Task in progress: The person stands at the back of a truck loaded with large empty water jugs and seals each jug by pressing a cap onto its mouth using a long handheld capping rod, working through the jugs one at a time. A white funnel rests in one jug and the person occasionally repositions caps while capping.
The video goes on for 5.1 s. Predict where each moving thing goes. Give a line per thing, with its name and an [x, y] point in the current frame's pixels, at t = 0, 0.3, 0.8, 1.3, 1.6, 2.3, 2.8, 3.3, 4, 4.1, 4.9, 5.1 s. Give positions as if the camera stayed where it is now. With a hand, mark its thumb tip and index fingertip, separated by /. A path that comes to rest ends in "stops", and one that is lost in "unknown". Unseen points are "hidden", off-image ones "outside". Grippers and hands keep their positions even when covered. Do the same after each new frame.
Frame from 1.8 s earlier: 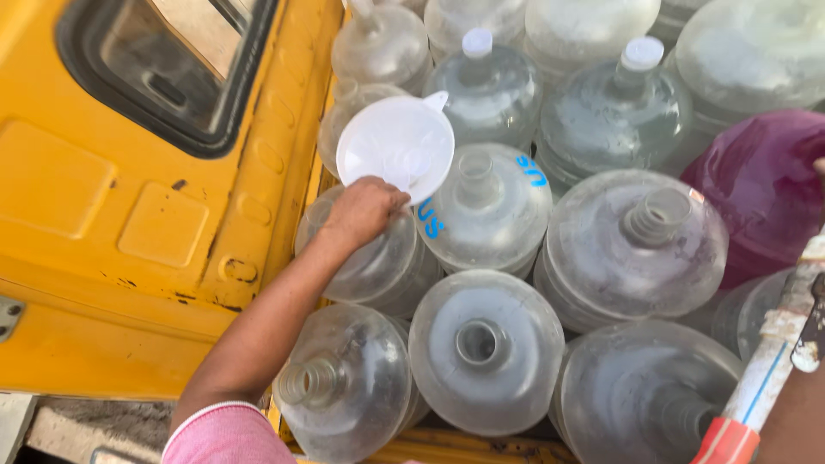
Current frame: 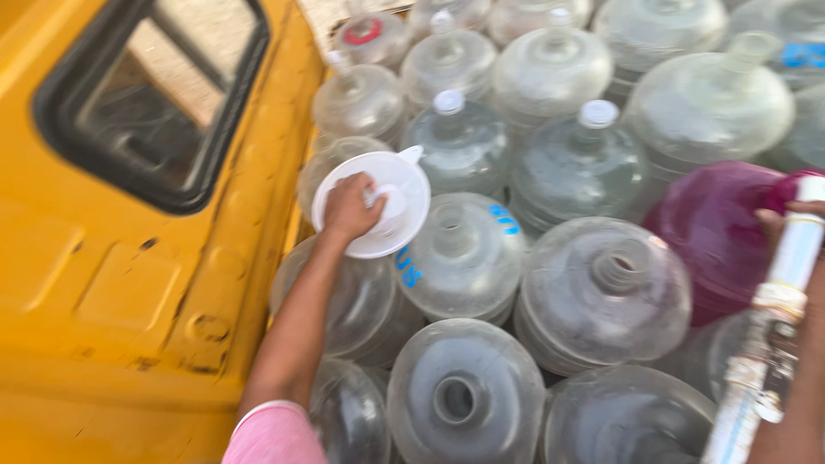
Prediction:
small translucent white jug cap: hidden [355, 201] [350, 194] [346, 186] [342, 180] [813, 154] [807, 150] [807, 162] [799, 158] stops
white pipe with metal valve and orange hose: [777, 304] [750, 324] [730, 333] [739, 339] stops
left hand: [383, 198]/[371, 191] [362, 204]/[353, 191] [354, 208]/[347, 204] [358, 204]/[346, 194] [374, 172]/[354, 180] outside [818, 122]/outside outside outside/[809, 157] outside/[806, 157] outside/[804, 165] outside/[799, 168]
right hand: [753, 215]/[782, 212] [754, 217]/[787, 209] [746, 220]/[783, 214] [747, 218]/[785, 211] [747, 218]/[787, 212] [764, 210]/outside [763, 206]/[822, 196] [757, 206]/[821, 198] [770, 202]/outside stops

